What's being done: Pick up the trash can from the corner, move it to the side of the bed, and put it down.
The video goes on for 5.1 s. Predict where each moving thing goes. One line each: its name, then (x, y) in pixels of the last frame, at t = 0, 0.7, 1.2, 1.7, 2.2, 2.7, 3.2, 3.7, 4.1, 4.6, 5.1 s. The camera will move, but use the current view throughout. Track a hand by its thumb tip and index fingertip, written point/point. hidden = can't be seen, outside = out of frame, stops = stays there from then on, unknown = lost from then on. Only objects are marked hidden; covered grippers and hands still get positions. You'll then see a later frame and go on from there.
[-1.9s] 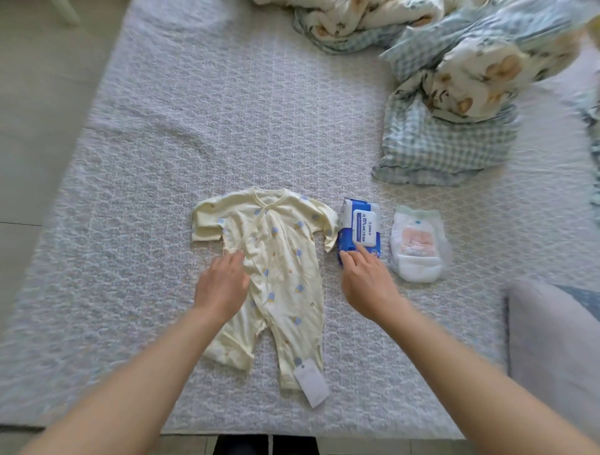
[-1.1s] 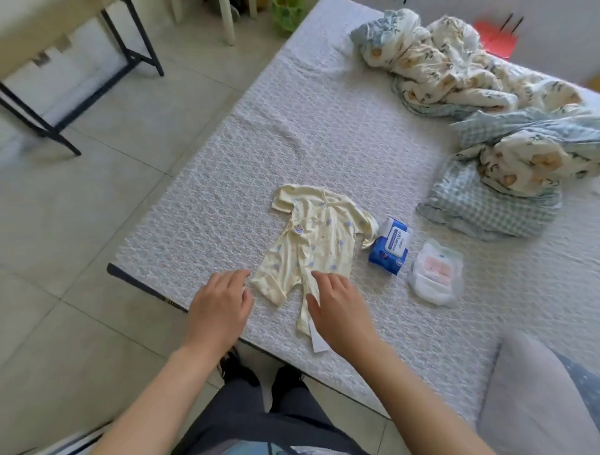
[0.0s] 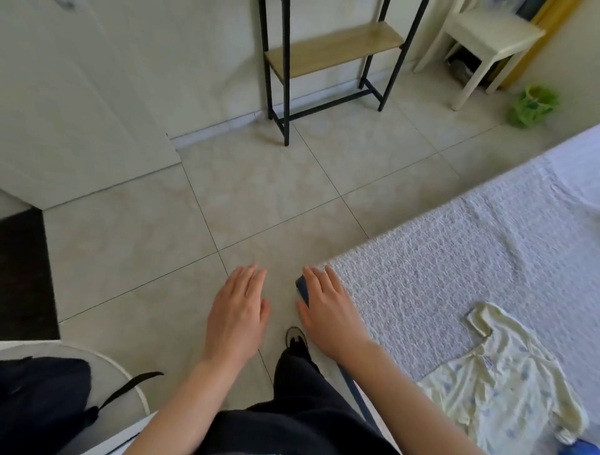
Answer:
left hand: (263, 301)/(259, 272) (269, 148)/(269, 130) (273, 90)/(281, 75) (329, 71)/(341, 61) (418, 37)/(426, 30) (468, 9)/(473, 5) outside outside outside outside (578, 42)/(575, 43)
right hand: (297, 298)/(307, 266) (302, 150)/(313, 130) (296, 101)/(314, 90) (350, 89)/(371, 85) (445, 54)/(463, 51) (500, 22)/(517, 22) (561, 6)/(577, 5) outside outside outside (597, 52)/outside

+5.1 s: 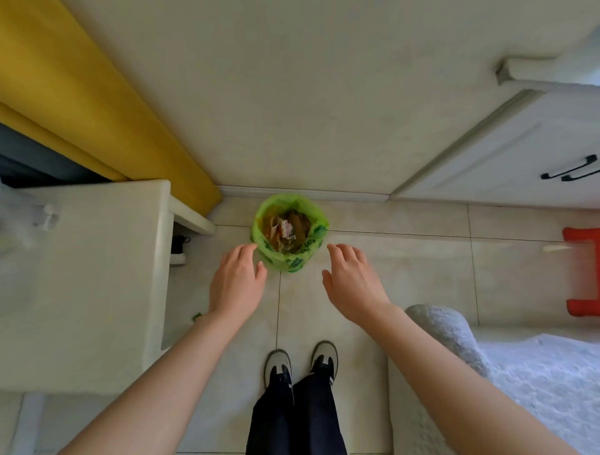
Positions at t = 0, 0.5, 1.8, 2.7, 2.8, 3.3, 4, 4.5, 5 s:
small trash can with green bag liner: (289, 233) (289, 232) (309, 237) (409, 303) (400, 325) outside outside hidden hidden
left hand: (260, 261)/(254, 243) (264, 245)/(256, 241) (275, 233)/(261, 226) (374, 368)/(322, 193) (365, 415)/(297, 218) outside unknown
right hand: (325, 269)/(331, 245) (319, 246)/(325, 232) (352, 235)/(364, 227) outside outside unknown

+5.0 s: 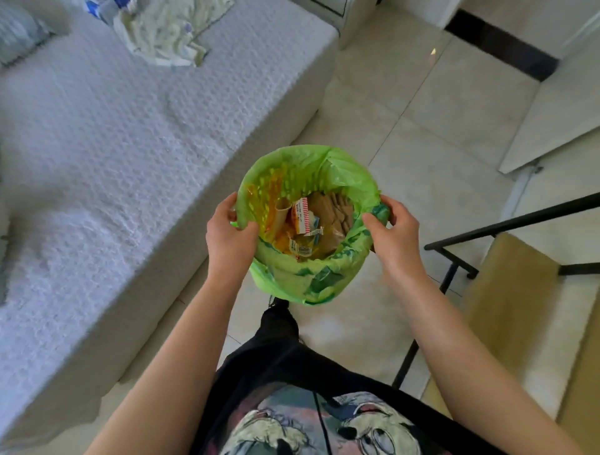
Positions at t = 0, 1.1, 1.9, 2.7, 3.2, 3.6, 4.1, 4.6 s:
small trash can with green bag liner: (307, 223) (476, 62) outside outside outside (370, 53) (347, 109) (342, 120)
left hand: (250, 223)/(237, 191) (439, 55)/(431, 27) outside outside (399, 11)/(390, 14) (361, 71)/(355, 74) (342, 124)/(339, 127) (338, 136)/(333, 138)
right hand: (366, 213)/(377, 194) (523, 78)/(535, 63) outside outside outside (379, 34)/(374, 33) (353, 92)/(349, 92) (347, 104)/(344, 103)

